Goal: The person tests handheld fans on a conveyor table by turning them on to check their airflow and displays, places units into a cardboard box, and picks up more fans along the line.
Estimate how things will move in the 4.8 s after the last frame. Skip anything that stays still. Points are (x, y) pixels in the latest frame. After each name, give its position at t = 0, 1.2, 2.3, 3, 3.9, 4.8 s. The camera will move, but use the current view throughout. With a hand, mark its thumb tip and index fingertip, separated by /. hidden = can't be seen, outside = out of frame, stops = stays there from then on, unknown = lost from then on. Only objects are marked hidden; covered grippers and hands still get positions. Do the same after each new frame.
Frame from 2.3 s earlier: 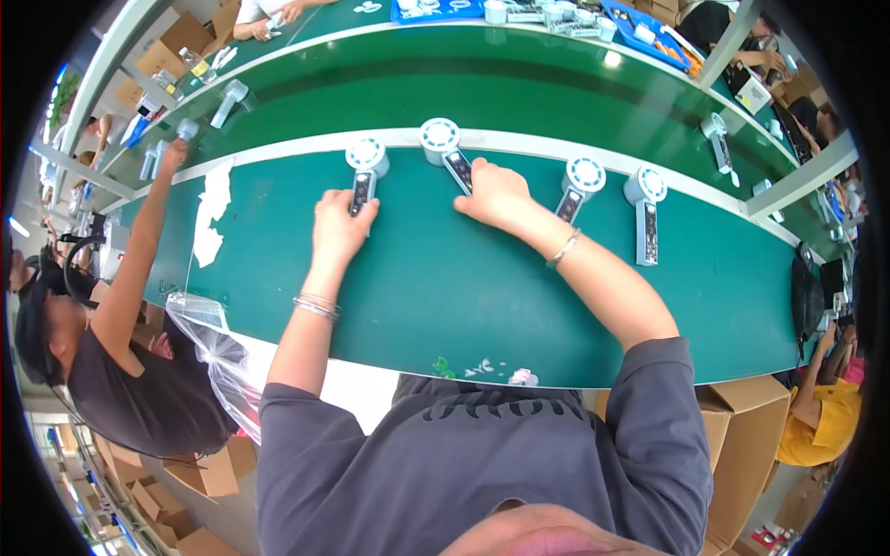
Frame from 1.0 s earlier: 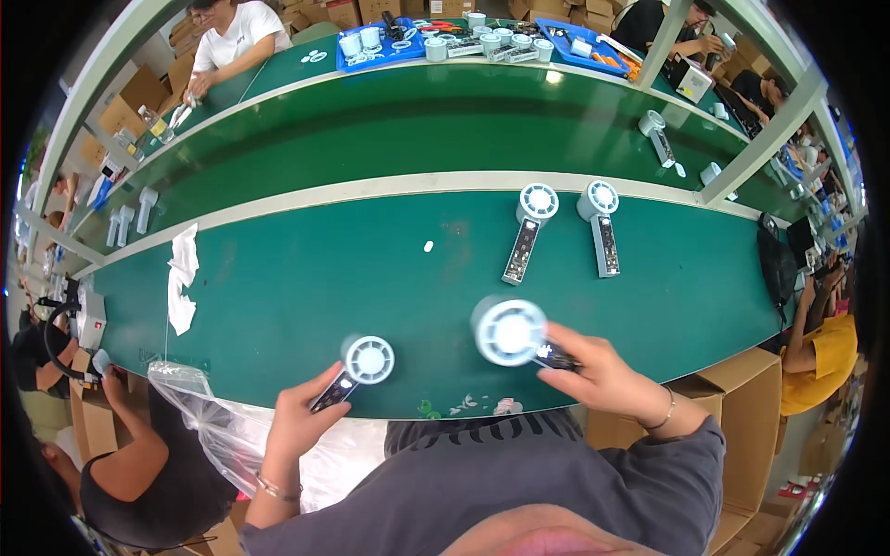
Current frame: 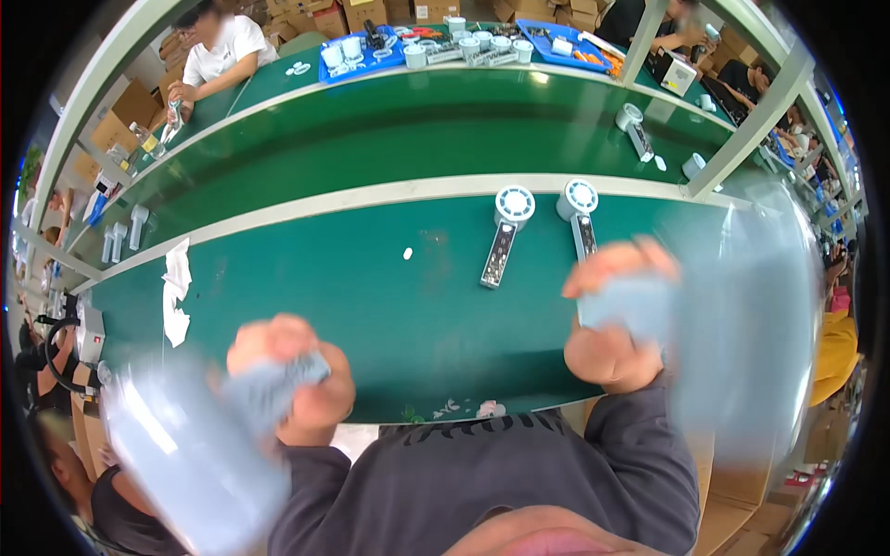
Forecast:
light blue handheld fan: (216, 431) (271, 321) (347, 143) (342, 97) (338, 116) (330, 123)
light blue handheld fan: (709, 317) (722, 276) (622, 106) (507, 61) (449, 105) (449, 105)
light blue handheld fan: (508, 225) (508, 225) (508, 225) (508, 225) (508, 225) (382, 251)
light blue handheld fan: (580, 213) (580, 213) (580, 213) (580, 213) (580, 213) (594, 249)
left hand: (311, 358)/(270, 322) (397, 290)/(357, 257) (365, 207)/(350, 153) (357, 131)/(334, 106) (374, 137)/(353, 133) (373, 296)/(359, 264)
right hand: (626, 366)/(674, 262) (611, 277)/(643, 198) (606, 175)/(581, 133) (508, 104)/(509, 93) (481, 108)/(499, 111) (597, 298)/(595, 266)

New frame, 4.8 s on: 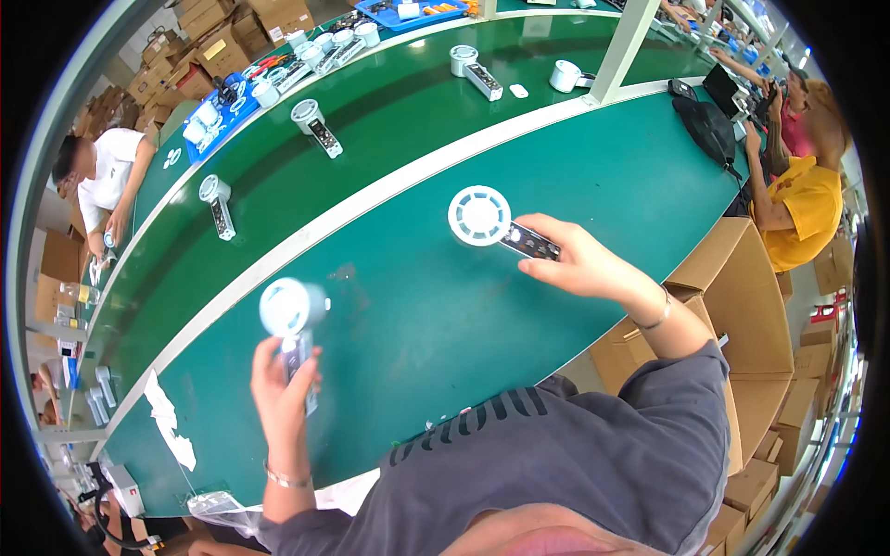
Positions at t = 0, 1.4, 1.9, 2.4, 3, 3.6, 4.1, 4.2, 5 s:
light blue handheld fan: (292, 327) (137, 345) (368, 342) (165, 447) (377, 300) (629, 192) (641, 206) (639, 209) (631, 222)
light blue handheld fan: (496, 225) (712, 235) (531, 273) (781, 223) (765, 215) (777, 322) (712, 314) (697, 318) hidden
left hand: (312, 361)/(288, 336) (225, 365)/(166, 334) (367, 381)/(354, 345) (243, 423)/(158, 407) (408, 322)/(347, 281) (613, 234)/(599, 196) (626, 242)/(612, 216) (624, 244)/(611, 213) (615, 262)/(605, 231)
right hand: (528, 266)/(514, 232) (608, 286)/(629, 155) (547, 318)/(544, 289) (678, 274)/(687, 164) (752, 252)/(731, 207) (764, 334)/(760, 331) (694, 335)/(697, 345) (677, 340)/(679, 347) (632, 337)/(631, 327)

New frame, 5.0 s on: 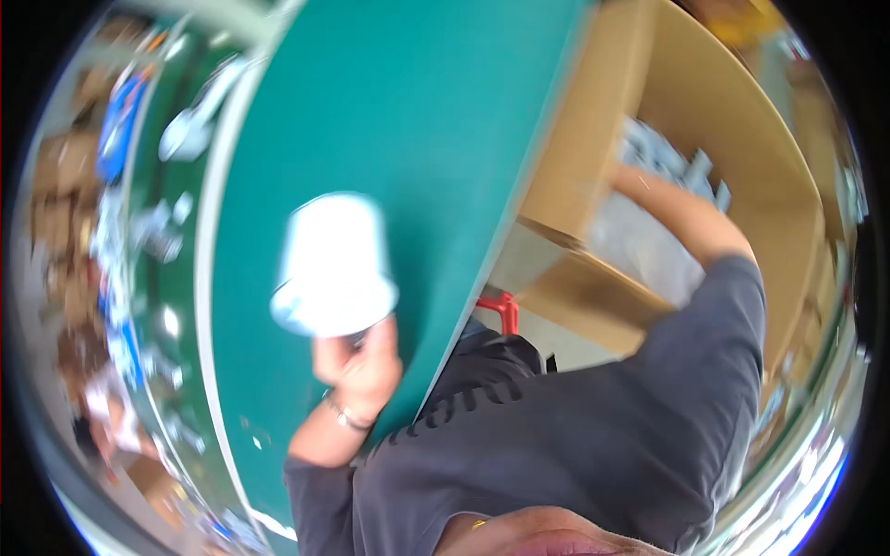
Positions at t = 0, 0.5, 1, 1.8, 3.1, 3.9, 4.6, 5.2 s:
light blue handheld fan: (337, 275) (277, 267) (276, 350) outside (232, 443) outside outside outside
light blue handheld fan: (157, 234) (157, 234) (157, 234) (195, 384) (239, 452) stops
left hand: (377, 314)/(338, 283) (312, 325)/(272, 267) (155, 282)/(152, 288) (226, 392)/(212, 379) (203, 472)/(201, 434) outside outside (193, 479)/(183, 446)
right hand: (571, 218)/(567, 200) (448, 348)/(380, 271) (309, 382)/(311, 349) outside/(188, 502) (271, 441)/(247, 420) outside/(150, 525) (237, 526)/(178, 438) unknown

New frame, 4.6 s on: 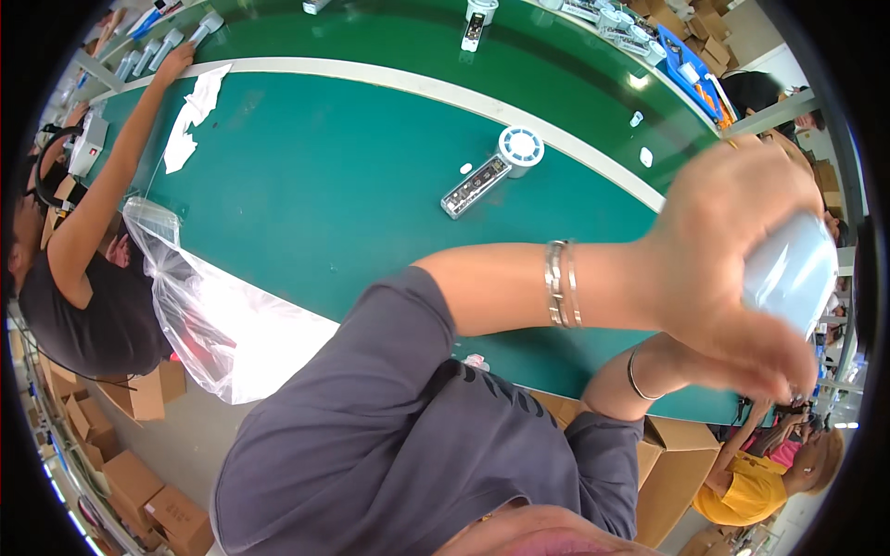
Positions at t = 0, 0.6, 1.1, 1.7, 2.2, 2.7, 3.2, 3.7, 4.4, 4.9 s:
light blue handheld fan: (790, 278) (766, 503) (687, 243) (655, 288) (680, 185) (792, 367) (790, 380) (781, 393) (810, 293) (809, 293)
left hand: (766, 421)/(798, 231) (513, 61)/(533, 69) (451, 90)/(459, 102) (534, 150)/(540, 115) (654, 251)/(647, 90) (457, 88)/(457, 93) (451, 82)/(459, 91) stops
right hand: (702, 325)/(700, 230) (733, 526)/(803, 465) (639, 300)/(671, 257) (620, 330)/(645, 298) (657, 252)/(663, 169) (728, 483)/(814, 299) (724, 487)/(809, 339) (751, 491)/(829, 415) (823, 375)/(835, 239) (822, 381)/(826, 206)

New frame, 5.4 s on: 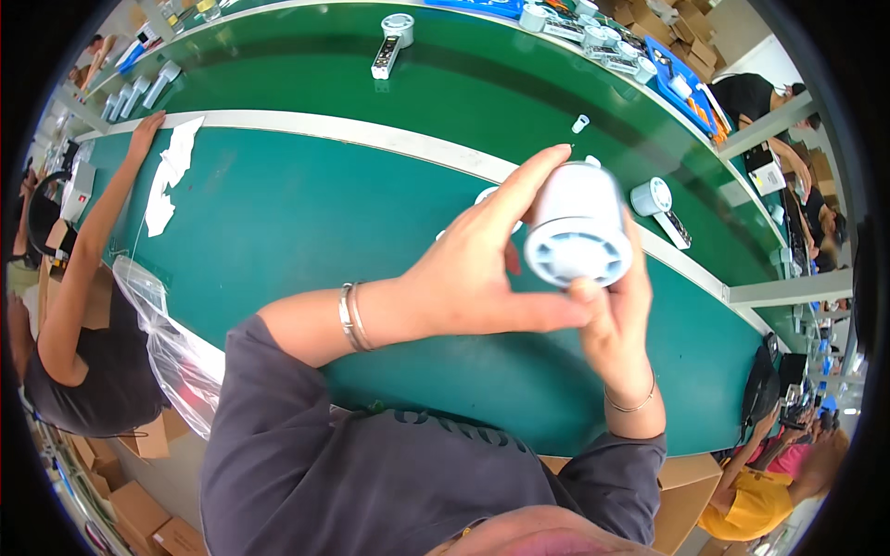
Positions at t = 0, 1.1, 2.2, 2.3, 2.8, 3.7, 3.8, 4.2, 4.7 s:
light blue handheld fan: (580, 234) (809, 356) (639, 271) (595, 330) (749, 542) (649, 104) (636, 95) (658, 111) (640, 128)
left hand: (567, 306)/(550, 148) (425, 136)/(435, 144) (428, 139)/(435, 149) (436, 139)/(443, 148) (435, 137)/(441, 146) (431, 141)/(437, 149) (431, 142)/(440, 151) (435, 143)/(436, 149) (466, 219)/(454, 203)
right hand: (584, 276)/(612, 195) (745, 322)/(788, 314) (634, 333)/(651, 292) (592, 371)/(602, 344) (724, 519)/(765, 467) (624, 140)/(602, 128) (621, 122)/(600, 117) (654, 120)/(643, 129) (635, 143)/(649, 149)

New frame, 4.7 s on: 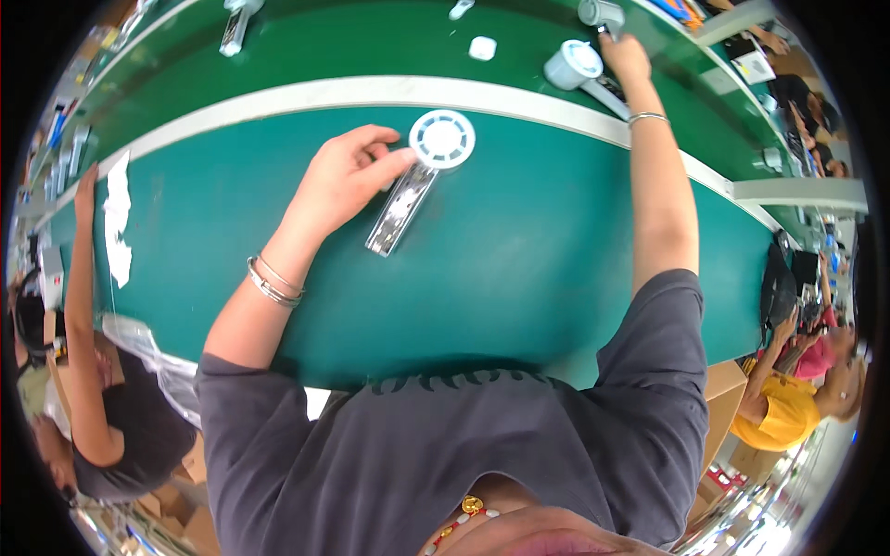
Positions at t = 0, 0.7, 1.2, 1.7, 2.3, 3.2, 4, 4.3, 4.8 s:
light blue handheld fan: (426, 170) (421, 169) (380, 139) (387, 128) (388, 127) (387, 129) (385, 130) stops
light blue handheld fan: (584, 72) (556, 67) (532, 98) (515, 109) stops
left hand: (412, 160)/(398, 143) (420, 199)/(400, 166) (404, 165)/(389, 147) (384, 153)/(396, 141) (387, 157)/(400, 137) (392, 168)/(382, 120) (389, 172)/(370, 118) (386, 171)/(364, 116) (386, 171)/(362, 116)
right hand: (600, 35)/(618, 40) (584, 112)/(591, 98) (543, 128)/(527, 143) (521, 141)/(508, 145) (526, 143)/(516, 128) (524, 152)/(516, 133) stops

